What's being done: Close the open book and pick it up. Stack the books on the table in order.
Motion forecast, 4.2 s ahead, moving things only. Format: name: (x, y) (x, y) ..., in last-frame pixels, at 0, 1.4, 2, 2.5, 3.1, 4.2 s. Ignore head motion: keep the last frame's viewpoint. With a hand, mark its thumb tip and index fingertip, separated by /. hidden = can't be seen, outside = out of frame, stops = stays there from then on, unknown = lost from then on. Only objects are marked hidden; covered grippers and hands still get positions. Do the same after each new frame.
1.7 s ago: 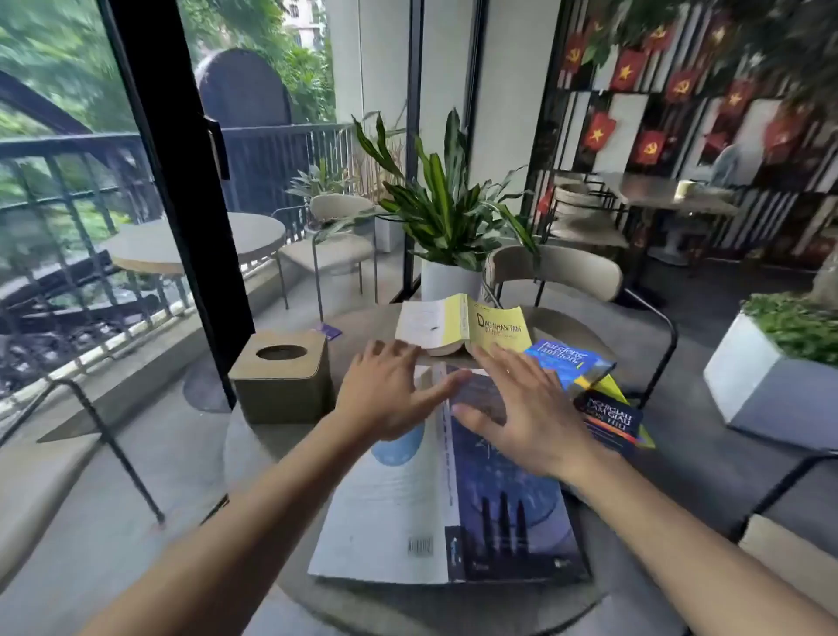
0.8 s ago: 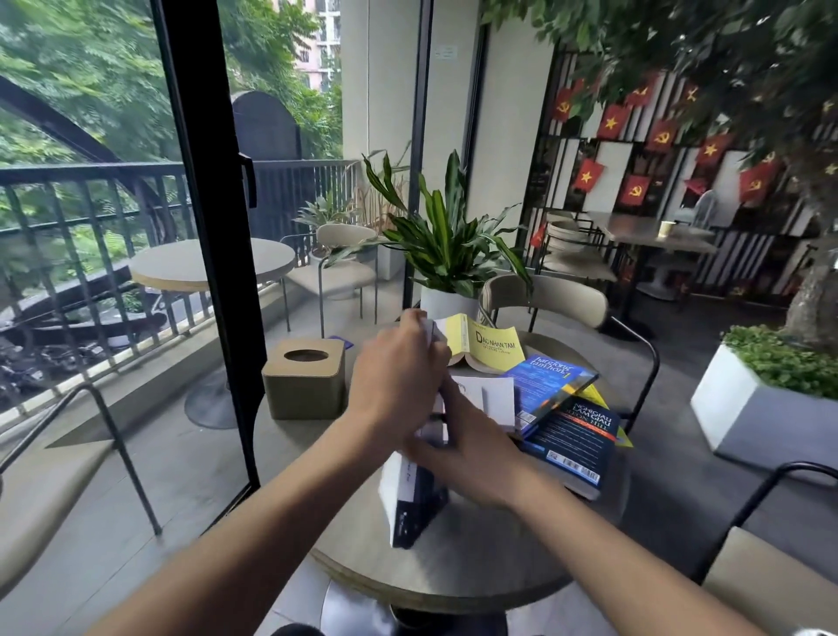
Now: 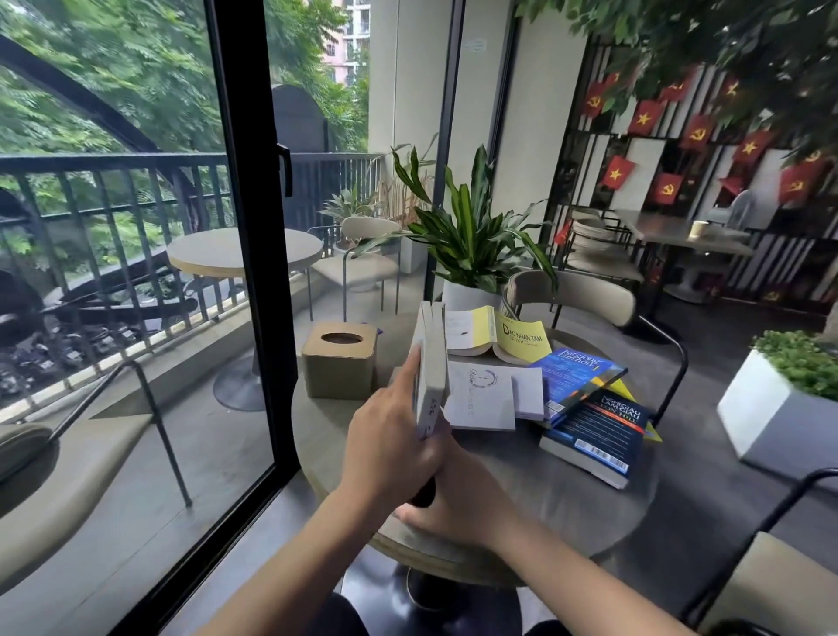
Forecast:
white and dark blue book: (428, 387) (401, 352) (418, 356) (408, 362) stops
thin white book with wreath design: (479, 396) (459, 365) (443, 373) (420, 363) stops
pale lavender book: (526, 392) (526, 392) (526, 392) (526, 392) (526, 392) (480, 381)
left hand: (443, 413)/(421, 340) (400, 394)/(390, 343) (439, 375)/(411, 337) (422, 404)/(397, 350) stops
right hand: (391, 503)/(399, 430) (498, 344)/(501, 316) (446, 324)/(446, 304) (395, 349)/(408, 300) (436, 323)/(441, 297) (480, 397)/(537, 384)

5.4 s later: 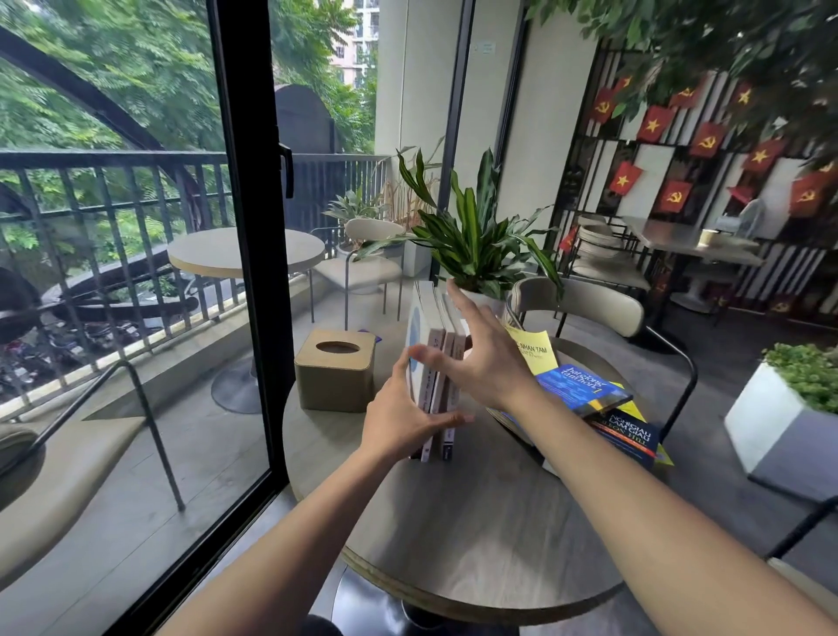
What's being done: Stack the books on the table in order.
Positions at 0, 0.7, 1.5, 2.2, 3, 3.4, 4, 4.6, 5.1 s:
white and dark blue book: (420, 374) (431, 366) (443, 361) (438, 355) (442, 355) (453, 353) (447, 356) (438, 347) (437, 344)
thin white book with wreath design: (433, 375) (440, 367) (453, 363) (450, 357) (454, 357) (468, 356) (458, 358) (450, 349) (449, 345)
pale lavender book: (450, 375) (450, 365) (462, 364) (461, 359) (465, 358) (480, 357) (468, 359) (458, 348) (458, 344)
bright blue book: (576, 392) (576, 392) (576, 392) (546, 399) (516, 372) (504, 353) (482, 360) (473, 344) (472, 335)
pale yellow and white book: (526, 349) (526, 349) (526, 349) (526, 349) (526, 349) (526, 349) (526, 349) (526, 349) (503, 321)
left hand: (476, 414)/(410, 349) (462, 401)/(438, 361) (468, 397)/(441, 348) (468, 398)/(440, 356) (481, 393)/(444, 357) (514, 394)/(451, 342) (481, 408)/(441, 351) (474, 388)/(432, 340) (470, 386)/(436, 338)
right hand: (413, 344)/(451, 276) (421, 353)/(438, 299) (494, 361)/(512, 323) (542, 394)/(612, 387) (551, 337)/(560, 323) (498, 310)/(513, 292) (440, 335)/(464, 294) (489, 338)/(514, 306) (487, 363)/(497, 326)

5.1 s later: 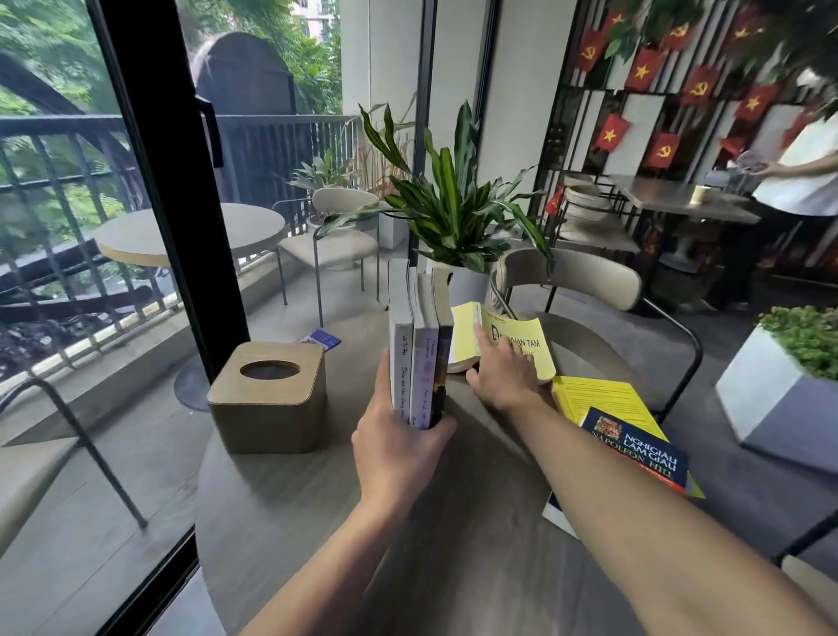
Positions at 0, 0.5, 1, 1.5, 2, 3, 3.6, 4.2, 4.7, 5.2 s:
white and dark blue book: (401, 361) (399, 358) (385, 370) (386, 372) (385, 379) (363, 387) (384, 385) (384, 375) (382, 382) (380, 381)
thin white book with wreath design: (416, 362) (415, 360) (403, 372) (404, 375) (404, 380) (381, 390) (399, 387) (400, 377) (397, 385) (397, 384)
pale lavender book: (427, 363) (426, 361) (413, 374) (415, 376) (415, 381) (395, 392) (413, 388) (412, 379) (410, 387) (410, 387)
bright blue book: (441, 362) (440, 360) (428, 374) (428, 373) (429, 382) (408, 402) (426, 396) (427, 388) (429, 404) (431, 404)
pale yellow and white book: (486, 338) (485, 348) (485, 360) (473, 353) (488, 342) (436, 398) (444, 403) (446, 401) (459, 426) (460, 424)
navy book with orange stripe: (625, 462) (625, 462) (625, 462) (625, 462) (625, 462) (625, 462) (625, 462) (625, 462) (625, 462) (615, 489)
left hand: (445, 416)/(399, 353) (446, 417)/(395, 356) (435, 438)/(376, 367) (434, 440)/(378, 370) (435, 439)/(377, 367) (452, 423)/(384, 366) (463, 420)/(385, 362) (460, 402)/(393, 368) stops
right hand: (469, 369)/(480, 321) (491, 358)/(476, 339) (464, 372)/(498, 344) (446, 373)/(478, 360) (503, 350)/(514, 355) (430, 465)/(425, 395) (379, 490)/(410, 388) (384, 502)/(427, 405) (499, 478)/(539, 392) (568, 471)/(695, 454)

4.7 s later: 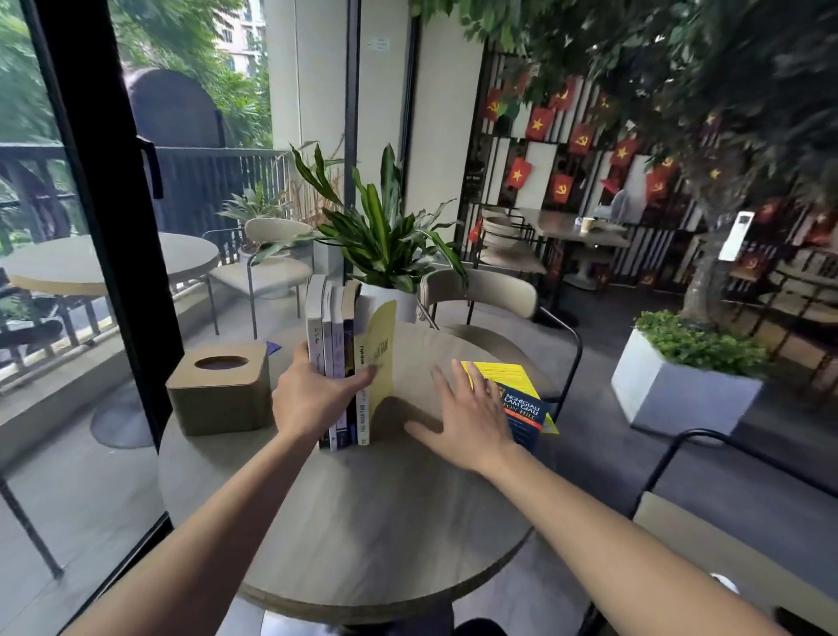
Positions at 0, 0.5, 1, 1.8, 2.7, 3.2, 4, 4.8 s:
navy book with orange stripe: (516, 420) (493, 426) (468, 392) (387, 370) stops
bright yellow book: (507, 383) (507, 383) (507, 383) (507, 383) (507, 383) (503, 395) (461, 339) (399, 356)
left hand: (377, 362)/(329, 349) (376, 363)/(330, 352) (377, 366)/(328, 350) (375, 436)/(328, 358) (375, 424)/(327, 360) (376, 424)/(329, 362) (377, 420)/(327, 361) (368, 414)/(334, 370)
right hand: (407, 419)/(435, 360) (458, 415)/(546, 398) (489, 360)/(508, 374) (344, 418)/(375, 356) (399, 360)/(417, 335) (469, 390)/(512, 381) (469, 348)/(481, 358) (358, 430)/(381, 363)

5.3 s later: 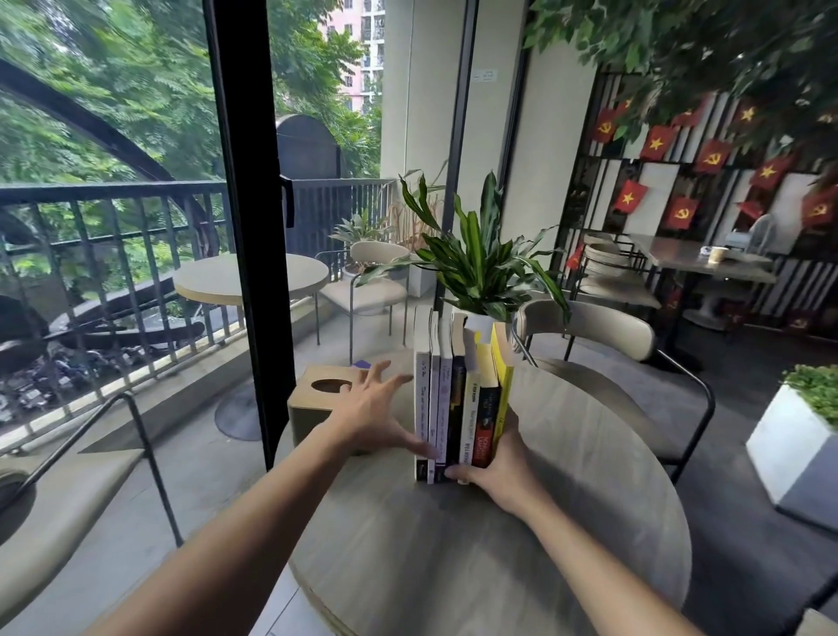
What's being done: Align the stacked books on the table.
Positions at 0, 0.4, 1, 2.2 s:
tan tissue box: (327, 407) (363, 416) (376, 420) (375, 419)
left hand: (437, 454)/(410, 368) (464, 435)/(436, 366) (466, 444)/(424, 355) (472, 447)/(432, 368)

